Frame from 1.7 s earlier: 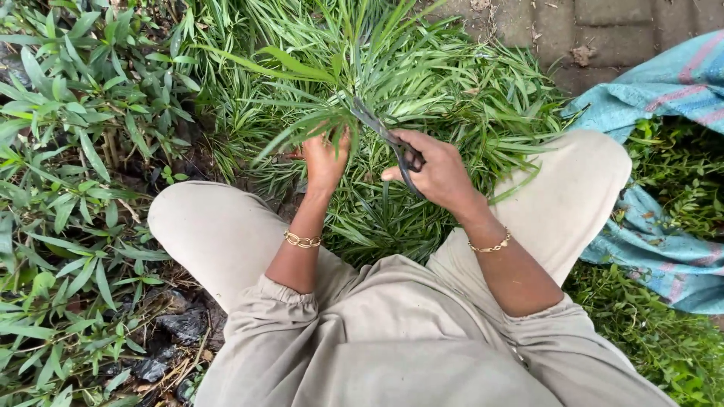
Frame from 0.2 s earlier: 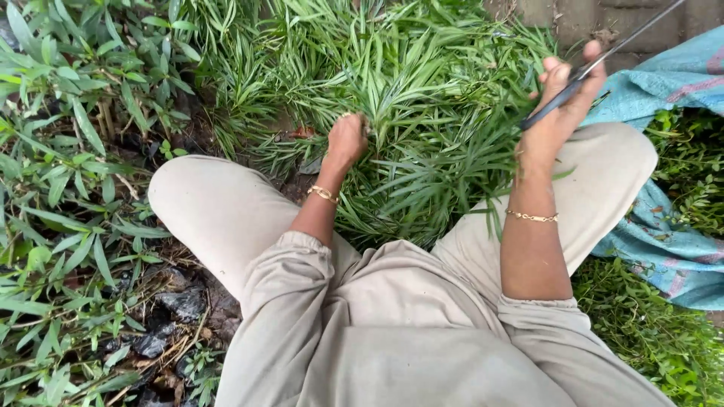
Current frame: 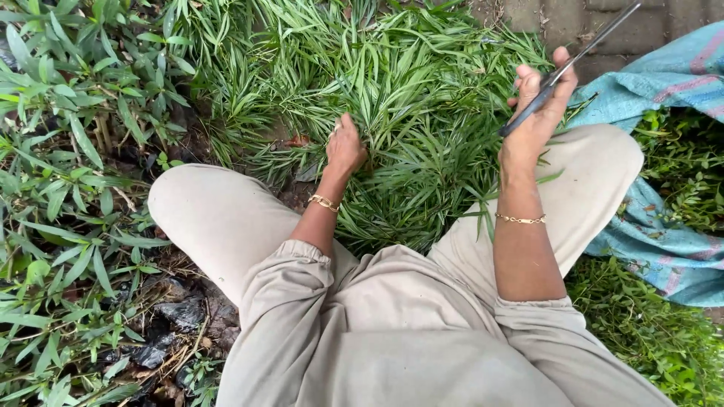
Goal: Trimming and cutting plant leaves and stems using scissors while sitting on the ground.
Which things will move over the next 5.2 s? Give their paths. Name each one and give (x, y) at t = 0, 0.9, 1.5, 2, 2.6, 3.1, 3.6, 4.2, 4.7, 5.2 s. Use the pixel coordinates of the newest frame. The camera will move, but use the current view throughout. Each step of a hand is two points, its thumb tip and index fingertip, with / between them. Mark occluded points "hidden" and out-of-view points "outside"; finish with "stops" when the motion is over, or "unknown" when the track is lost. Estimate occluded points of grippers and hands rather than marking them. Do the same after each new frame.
black-handled scissors: (557, 77) (422, 149) (434, 129) (433, 119) (420, 136) (432, 138) (306, 103) (430, 76) (459, 60) (494, 51)
green leafy sprig: hidden (375, 104) (370, 92) (364, 69) (379, 79) (366, 88) (439, 163) hidden hidden hidden
bunch of narrow green leaves: hidden hidden hidden hidden hidden hidden hidden (277, 82) (316, 61) (374, 53)
left hand: (354, 142)/(353, 124) (341, 149)/(331, 137) (370, 129)/(363, 134) (365, 119)/(357, 110) (366, 116)/(362, 112) (374, 121)/(374, 114) (401, 201)/(404, 197) (292, 117)/(286, 79) (308, 71)/(312, 51) (359, 79)/(360, 44)
right hand: (529, 77)/(560, 54) (416, 168)/(427, 150) (420, 145)/(437, 129) (410, 150)/(423, 108) (404, 159)/(417, 125) (414, 149)/(418, 129) (286, 123)/(283, 79) (436, 99)/(439, 77) (444, 86)/(459, 47) (471, 69)/(473, 35)

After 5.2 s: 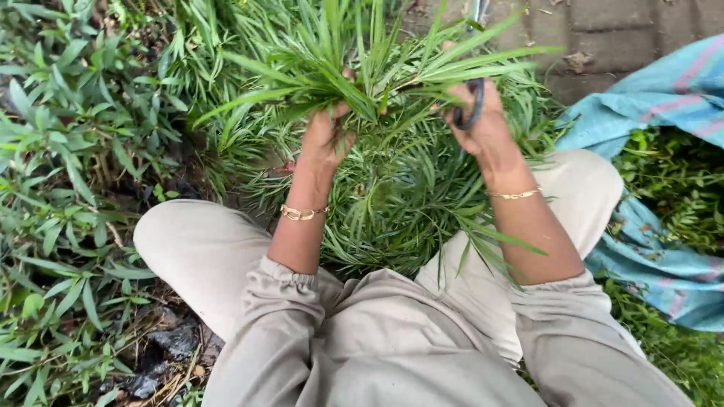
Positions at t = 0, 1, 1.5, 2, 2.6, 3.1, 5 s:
black-handled scissors: (473, 70) (490, 14) (448, 11) (491, 13) (543, 65) (440, 95) (396, 86)
bunch of narrow green leaves: hidden (251, 106) (296, 51) (324, 45) (387, 117) hidden hidden
left hand: (352, 104)/(350, 73) (238, 88)/(210, 125) (312, 84)/(283, 56) (295, 51)/(283, 32) (340, 140)/(328, 122) (326, 151)/(322, 130) (236, 67)/(208, 42)
right hand: (452, 88)/(453, 57) (463, 41)/(490, 3) (421, 32)/outside (468, 29)/outside (524, 59)/(562, 28) (411, 121)/(428, 81) (395, 116)/(403, 84)

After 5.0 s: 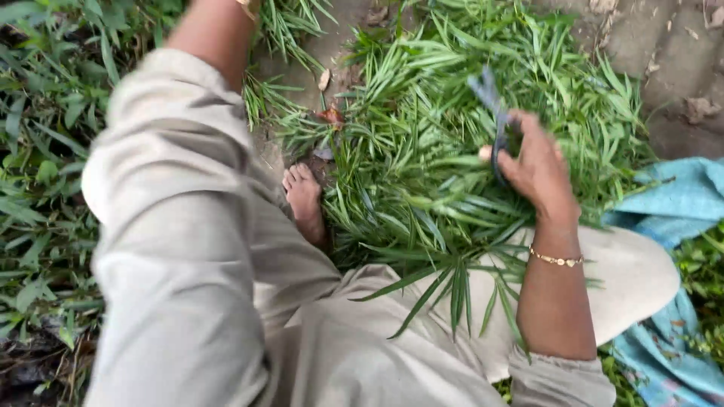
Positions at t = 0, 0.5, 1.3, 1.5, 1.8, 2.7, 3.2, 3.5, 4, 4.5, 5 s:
black-handled scissors: (500, 124) (488, 147) (472, 149) (472, 144) (492, 120) (667, 154) (598, 129) (612, 122) outside (517, 150) (519, 158)
green leafy sprig: hidden hidden hidden hidden hidden (628, 159) (566, 140) (532, 112) (563, 58) (543, 51) (544, 51)
left hand: (327, 27)/outside outside outside outside (389, 2)/outside (433, 239)/(432, 221) (549, 156)/(567, 106) (485, 49)/(493, 41) (421, 46)/(432, 27) (436, 62)/(447, 45) (436, 64)/(447, 45)
right hand: (485, 157)/(507, 124) (481, 161)/(494, 141) (474, 160)/(484, 143) (473, 147)/(483, 141) (485, 137)/(496, 121) (650, 167)/(638, 147) (603, 137)/(572, 117) (606, 130)/(592, 105) (686, 179)/outside (482, 175)/(510, 135) (489, 177)/(507, 142)

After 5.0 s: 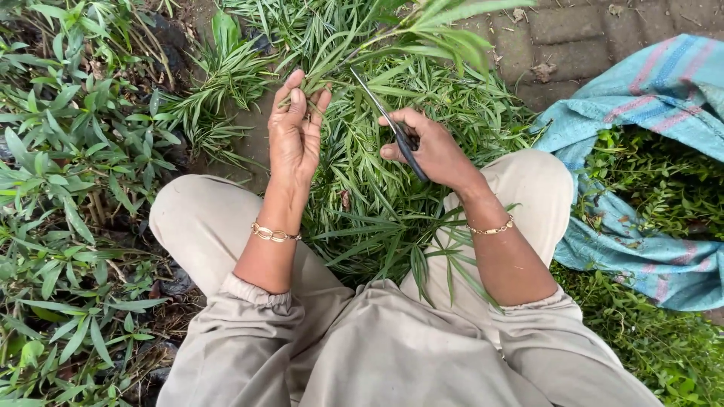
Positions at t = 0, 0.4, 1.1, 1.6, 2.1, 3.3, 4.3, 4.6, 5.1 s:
black-handled scissors: (394, 129) (390, 125) (397, 124) (424, 94) (489, 75) (411, 125) (391, 136) (396, 133) (379, 127)
green leafy sprig: (368, 47) (359, 49) (353, 58) (242, 74) hidden hidden hidden hidden hidden
green leafy sprig: hidden hidden hidden hidden (325, 186) (308, 72) (339, 82) (344, 83) (225, 124)
left hand: (297, 92)/(298, 76) (294, 98)/(296, 79) (304, 101)/(304, 85) (229, 88)/(225, 66) (288, 116)/(280, 96) (296, 105)/(305, 105) (316, 112)/(325, 121) (324, 114)/(333, 122) (265, 114)/(282, 115)
right hand: (380, 154)/(380, 122) (375, 157)/(375, 118) (381, 148)/(381, 117) (397, 107)/(416, 86) (457, 77)/(480, 33) (394, 155)/(391, 107) (379, 168)/(380, 135) (380, 165)/(381, 133) (368, 148)/(384, 128)

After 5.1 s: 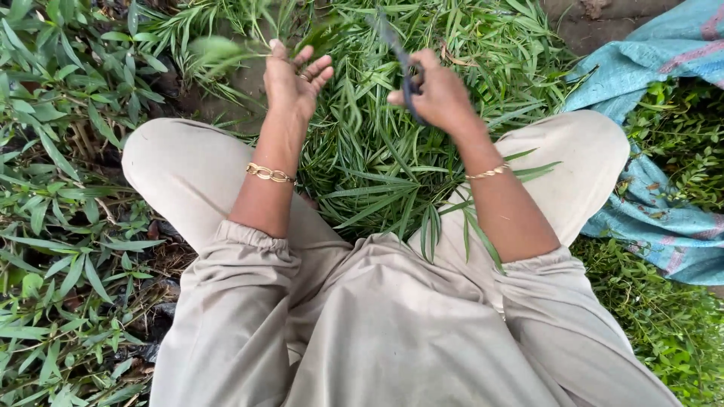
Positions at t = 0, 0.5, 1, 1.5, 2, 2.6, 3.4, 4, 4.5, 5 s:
black-handled scissors: (404, 68) (591, 25) (497, 15) outside (406, 90) (418, 85) (453, 56) (518, 33) (619, 13) (560, 19)
green leafy sprig: hidden (460, 68) (437, 105) (427, 6) outside outside hidden hidden hidden hidden
bunch of narrow green leaves: hidden hidden hidden hidden hidden hidden (411, 67) (401, 28) (502, 44) (463, 84)
left hand: (273, 41)/(292, 45) (339, 85)/(348, 14) (400, 36)/(406, 3) (362, 55)/(358, 44) (352, 42)/(344, 37) (369, 44)/(360, 37) (321, 49)/(286, 48) (382, 71)/(377, 49) (358, 100)/(349, 83) (323, 56)/(301, 31)
right hand: (389, 92)/(410, 69) (541, 50)/(563, 5) (481, 59)/(475, 7) (573, 9)/outside (395, 126)/(395, 83) (400, 114)/(401, 78) (428, 51)/(443, 56) (503, 23)/outside (579, 15)/outside (527, 34)/(559, 1)

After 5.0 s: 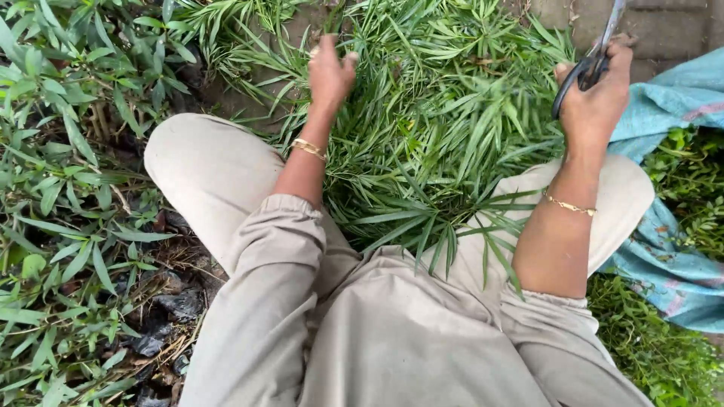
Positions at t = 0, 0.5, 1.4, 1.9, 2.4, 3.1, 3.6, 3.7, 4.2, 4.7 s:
black-handled scissors: (595, 59) (542, 78) (514, 84) (472, 102) (445, 82) (444, 79) (546, 68) (528, 77) (608, 77) (499, 65)
green leafy sprig: (334, 23) (382, 59) hidden hidden hidden hidden hidden hidden hidden hidden
bunch of narrow green leaves: hidden hidden hidden outside outside outside (408, 100) (419, 121) (436, 99) (418, 109)
left hand: (356, 61)/(338, 35) (374, 49)/(374, 52) (364, 78)/(343, 78) (367, 54)/(352, 57) outside outside (385, 83)/(384, 63) (393, 101)/(389, 78) (360, 75)/(371, 57) (370, 99)/(364, 110)
right hand: (561, 68)/(597, 42) (510, 79)/(544, 38) (495, 90)/(505, 49) (467, 118)/(480, 94) (443, 113)/(456, 73) (434, 107)/(454, 75) (533, 64)/(535, 48) (510, 76)/(521, 56) (580, 73)/(620, 53) (480, 87)/(493, 55)

